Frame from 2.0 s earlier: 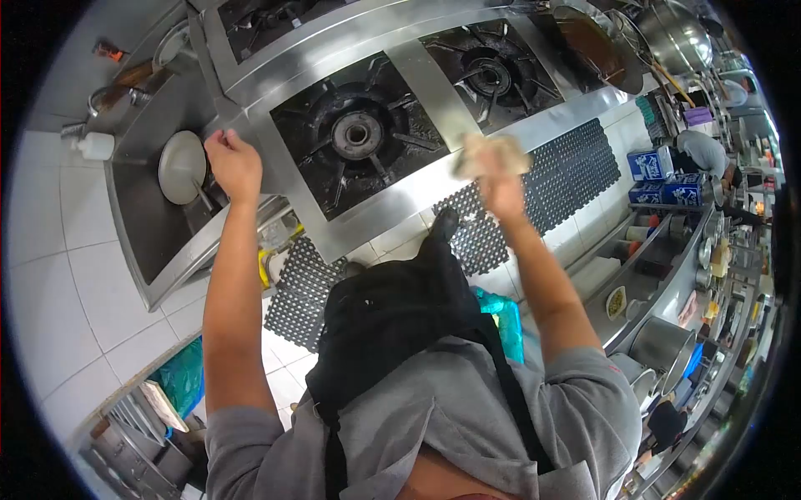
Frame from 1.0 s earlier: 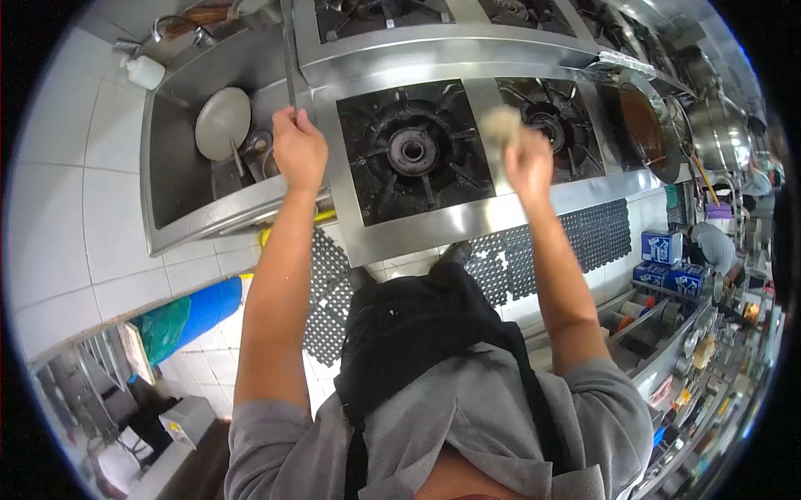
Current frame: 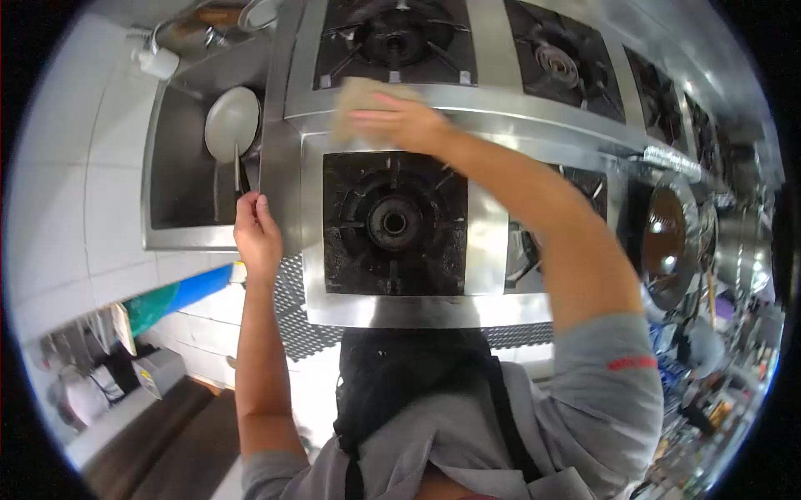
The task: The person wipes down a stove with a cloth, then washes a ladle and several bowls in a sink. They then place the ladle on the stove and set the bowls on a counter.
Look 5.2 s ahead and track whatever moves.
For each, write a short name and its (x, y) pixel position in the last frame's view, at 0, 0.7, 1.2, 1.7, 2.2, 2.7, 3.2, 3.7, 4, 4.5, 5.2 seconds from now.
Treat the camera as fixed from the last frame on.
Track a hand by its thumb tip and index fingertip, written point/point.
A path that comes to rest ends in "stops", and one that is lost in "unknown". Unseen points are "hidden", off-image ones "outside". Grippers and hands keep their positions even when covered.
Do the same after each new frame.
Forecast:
beige cleaning cloth: (365, 107) (336, 139) (585, 162) (625, 254) (412, 317) (616, 321) (418, 355) (492, 303) (481, 235) (449, 238) (465, 252)
right hand: (392, 130)/(361, 126) (351, 156)/(341, 154) (587, 175)/(582, 164) (619, 257)/(635, 239) (410, 325)/(415, 316) (608, 331)/(621, 319) (449, 351)/(443, 343) (515, 292)/(519, 274) (477, 246)/(486, 216) (458, 232)/(449, 215) (467, 262)/(466, 249)

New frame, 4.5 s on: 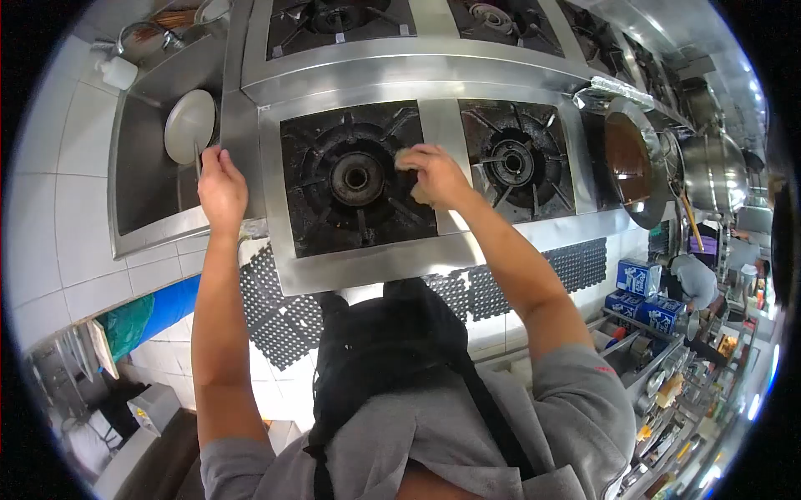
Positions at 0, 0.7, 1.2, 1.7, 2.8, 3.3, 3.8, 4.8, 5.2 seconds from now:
beige cleaning cloth: (412, 172) (433, 180) (463, 197) (472, 209) outside outside (331, 165) (469, 235) (461, 213)
left hand: (225, 151)/(221, 150) (223, 155)/(217, 151) (226, 151)/(222, 147) (220, 156)/(215, 150) (222, 147)/(220, 144) (222, 153)/(218, 144) (222, 147)/(219, 145) (200, 294)/(200, 287) (197, 266)/(194, 267)
right hand: (419, 166)/(407, 149) (434, 194)/(430, 182) (470, 217)/(490, 205) (464, 240)/(480, 212) outside outside (314, 126)/(306, 135) (410, 205)/(428, 183) (321, 372)/(330, 364)

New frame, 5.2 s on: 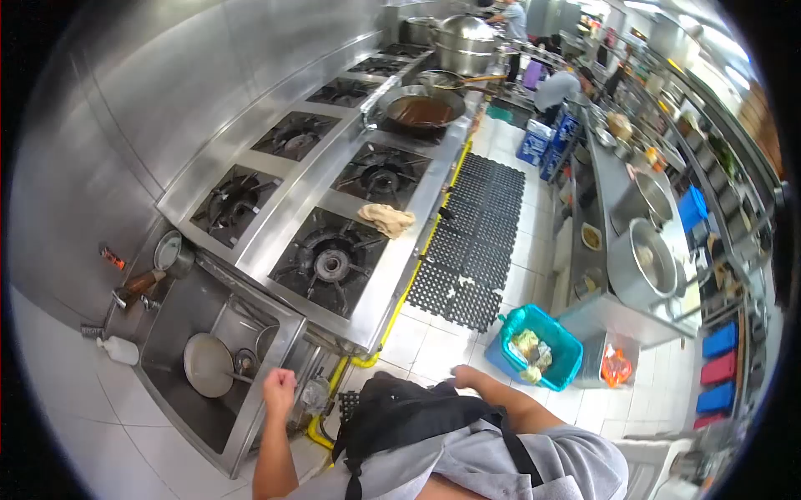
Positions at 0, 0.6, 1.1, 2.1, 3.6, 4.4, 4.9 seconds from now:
long-handled steel ladle: (234, 375) hidden hidden (218, 371) (193, 364) (178, 382) (168, 368)
soapy pale sponge: (168, 251) (168, 251) (168, 251) (168, 251) (146, 261) (164, 349) (163, 332)
left hand: (292, 374)/(291, 379) (344, 392)/(340, 405) (252, 415)/(256, 424) (233, 368)/(240, 372) (201, 377)/(204, 381) (192, 419)/(192, 417) (176, 413)/(171, 406)
right hand: (445, 378)/(444, 369) (495, 497)/outside (499, 452)/(497, 452) (177, 347)/(187, 348) (148, 271)/(148, 256) (170, 347)/(166, 343) (151, 333)/(149, 335)

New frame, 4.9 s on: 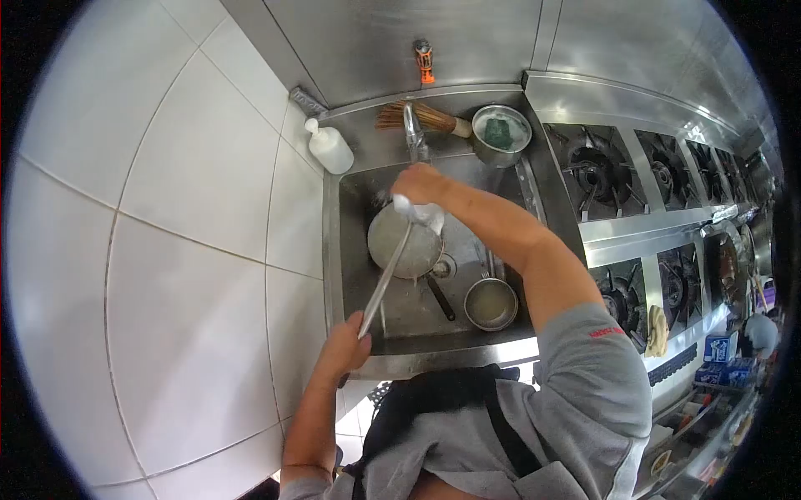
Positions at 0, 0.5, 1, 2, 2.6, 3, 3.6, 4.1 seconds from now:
long-handled steel ladle: (394, 260) (385, 242) (401, 253) (422, 220) (425, 188) (420, 189) (366, 193) (393, 238)
soapy pale sponge: (422, 210) (411, 201) (418, 178) (491, 127) (500, 130) stops
left hand: (367, 335)/(363, 316) (402, 318)/(398, 323) (370, 329)/(360, 323) (410, 219)/(415, 215) (415, 151)/(423, 157) (422, 180)/(408, 158) (299, 170)/(301, 172) (376, 312)/(358, 312)
right hand: (404, 195)/(397, 192) (411, 177)/(409, 177) (409, 181)/(404, 169) (482, 139)/(493, 116) (417, 188)/(409, 174) (417, 185)/(414, 176) (419, 213)/(422, 195) (418, 194)/(411, 180)

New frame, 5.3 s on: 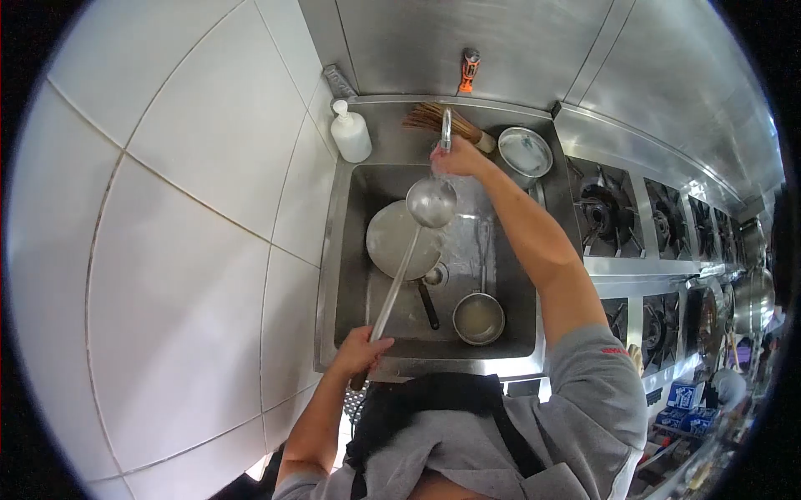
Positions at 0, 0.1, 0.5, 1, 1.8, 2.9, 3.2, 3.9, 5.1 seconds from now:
long-handled steel ladle: (407, 259) (396, 254) (364, 246) (472, 186) outside outside outside (637, 484) hidden
left hand: (394, 342)/(384, 346) (379, 342)/(366, 345) (348, 355)/(335, 356) (491, 336)/(487, 337) (491, 496)/(497, 487) (488, 471)/(483, 466) (529, 465)/(526, 461) (648, 439)/(646, 437) (710, 392)/(708, 391)
right hand: (436, 161)/(433, 160) (439, 150)/(436, 144) (446, 168)/(446, 152) (432, 377)/(434, 360) outside outside outside (630, 486)/(627, 489) unknown

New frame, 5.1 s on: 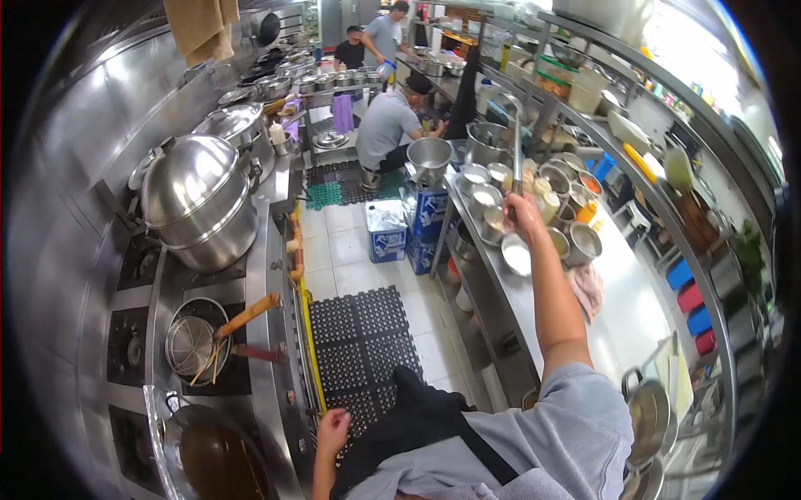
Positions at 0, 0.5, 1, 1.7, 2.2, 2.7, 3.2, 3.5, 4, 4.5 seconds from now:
long-handled steel ladle: (518, 152) (477, 128) hidden hidden hidden hidden hidden hidden hidden hidden
left hand: (348, 414)/(347, 411) (352, 442)/(356, 448) (366, 471)/(376, 476) outside outside unknown
right hand: (507, 198)/(507, 200) (476, 138)/(477, 139) (391, 237)/(389, 243) outside unknown

